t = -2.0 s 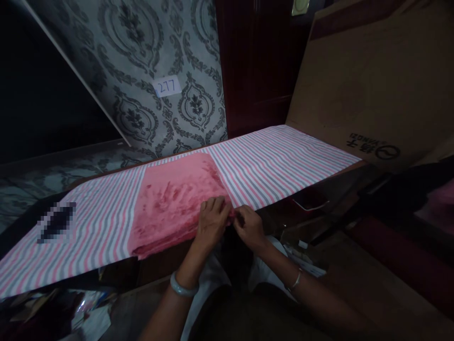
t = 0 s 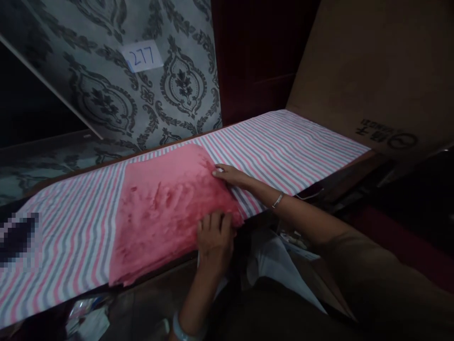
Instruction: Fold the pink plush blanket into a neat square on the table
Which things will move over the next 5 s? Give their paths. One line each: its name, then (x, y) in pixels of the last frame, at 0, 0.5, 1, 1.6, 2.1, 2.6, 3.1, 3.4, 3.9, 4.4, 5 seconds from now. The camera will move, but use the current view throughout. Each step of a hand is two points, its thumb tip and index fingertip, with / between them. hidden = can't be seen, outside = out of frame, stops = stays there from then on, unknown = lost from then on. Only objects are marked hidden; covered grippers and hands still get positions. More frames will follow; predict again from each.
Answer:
left hand: (227, 224)/(230, 214) (214, 229)/(216, 217) (190, 237)/(195, 225) (134, 269)/(141, 247) (125, 276)/(122, 254) (163, 270)/(170, 262) (169, 255)/(173, 249) (167, 260)/(174, 254) (167, 257)/(170, 257) (148, 272)/(151, 269) (137, 275)/(141, 263)
right hand: (211, 173)/(211, 168) (241, 227)/(240, 212) (243, 226)/(236, 214) (242, 224)/(229, 209) (230, 228)/(212, 218) (220, 227)/(210, 234) (209, 232)/(205, 235) (214, 231)/(208, 236) (218, 228)/(214, 231) (221, 232)/(216, 235) (219, 233)/(208, 233)

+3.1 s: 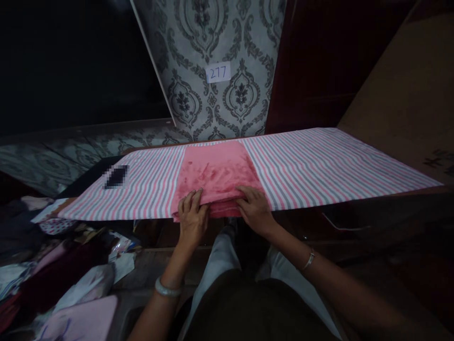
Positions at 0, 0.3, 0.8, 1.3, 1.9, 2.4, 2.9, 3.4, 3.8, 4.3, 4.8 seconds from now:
left hand: (208, 208)/(210, 206) (206, 210)/(210, 209) (206, 209)/(207, 210) (192, 214)/(193, 213) (186, 211)/(190, 204) (181, 212)/(183, 204) (178, 212)/(181, 206) (174, 218)/(179, 213) (176, 217)/(180, 212) (174, 216)/(177, 213) (178, 217)/(176, 213)
right hand: (239, 204)/(235, 205) (243, 204)/(237, 206) (247, 201)/(242, 203) (249, 205)/(244, 207) (248, 204)/(240, 201) (249, 203)/(240, 199) (249, 203)/(242, 201) (250, 207)/(244, 206) (255, 206)/(249, 202) (258, 206)/(251, 205) (270, 208)/(265, 205)

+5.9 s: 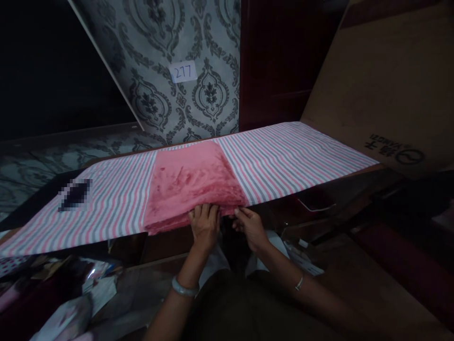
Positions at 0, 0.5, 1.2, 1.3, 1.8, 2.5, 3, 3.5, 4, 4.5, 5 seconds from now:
left hand: (218, 210)/(218, 207) (221, 208)/(222, 209) (220, 207)/(222, 207) (220, 208)/(223, 208) (223, 215)/(226, 208) (227, 223)/(232, 209) (235, 222)/(236, 208) (242, 227)/(241, 208) (193, 229)/(200, 222) (160, 216)/(151, 213) (158, 216)/(150, 211)
right hand: (233, 209)/(233, 213) (231, 208)/(230, 209) (229, 203)/(221, 211) (229, 198)/(222, 210) (234, 203)/(229, 209) (243, 207)/(242, 195) (245, 208)/(237, 200) (248, 211)/(235, 202) (246, 211)/(238, 202) (222, 221)/(212, 205) (222, 220)/(213, 205)

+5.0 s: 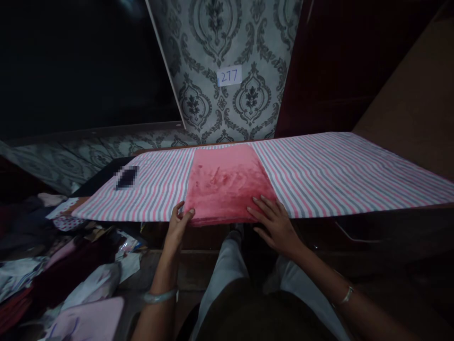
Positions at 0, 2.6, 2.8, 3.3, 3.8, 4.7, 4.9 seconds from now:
pink plush blanket: (229, 184) (254, 146) (250, 177) (247, 176) stops
left hand: (194, 208)/(185, 202) (191, 169)/(194, 162) (202, 206)/(207, 201) (206, 193)/(199, 195) (206, 185)/(198, 190) (202, 197)/(197, 191) (198, 195)/(193, 192)
right hand: (255, 226)/(247, 208) (307, 148)/(310, 138) (292, 196)/(288, 187) (298, 190)/(296, 181) (305, 184)/(302, 184) (303, 188)/(307, 191) (306, 188)/(310, 192)

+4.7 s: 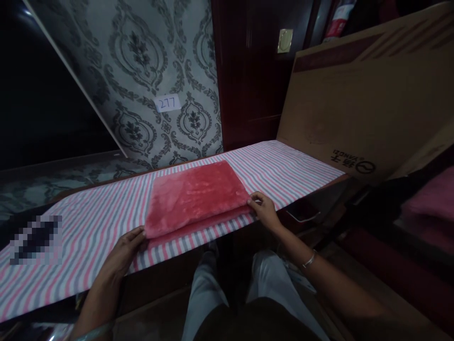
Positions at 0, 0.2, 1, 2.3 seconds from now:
left hand: (152, 238)/(147, 231) (147, 237)/(142, 235) (151, 233)/(145, 244) (195, 208)/(188, 194)
right hand: (247, 200)/(251, 200) (250, 199)/(254, 201) (245, 199)/(250, 203) (205, 202)/(204, 188)

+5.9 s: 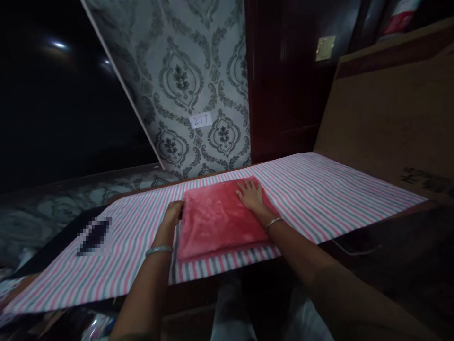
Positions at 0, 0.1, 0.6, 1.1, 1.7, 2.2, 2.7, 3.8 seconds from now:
left hand: (184, 197)/(182, 198) (185, 207)/(185, 210) (183, 227)/(182, 225) (184, 227)/(174, 214) (229, 229)/(225, 213) stops
right hand: (238, 191)/(238, 183) (237, 192)/(239, 184) (242, 206)/(241, 194) (268, 224)/(265, 209) (283, 232)/(275, 214) (278, 221)/(269, 210) (284, 218)/(280, 215) (269, 202)/(264, 194)

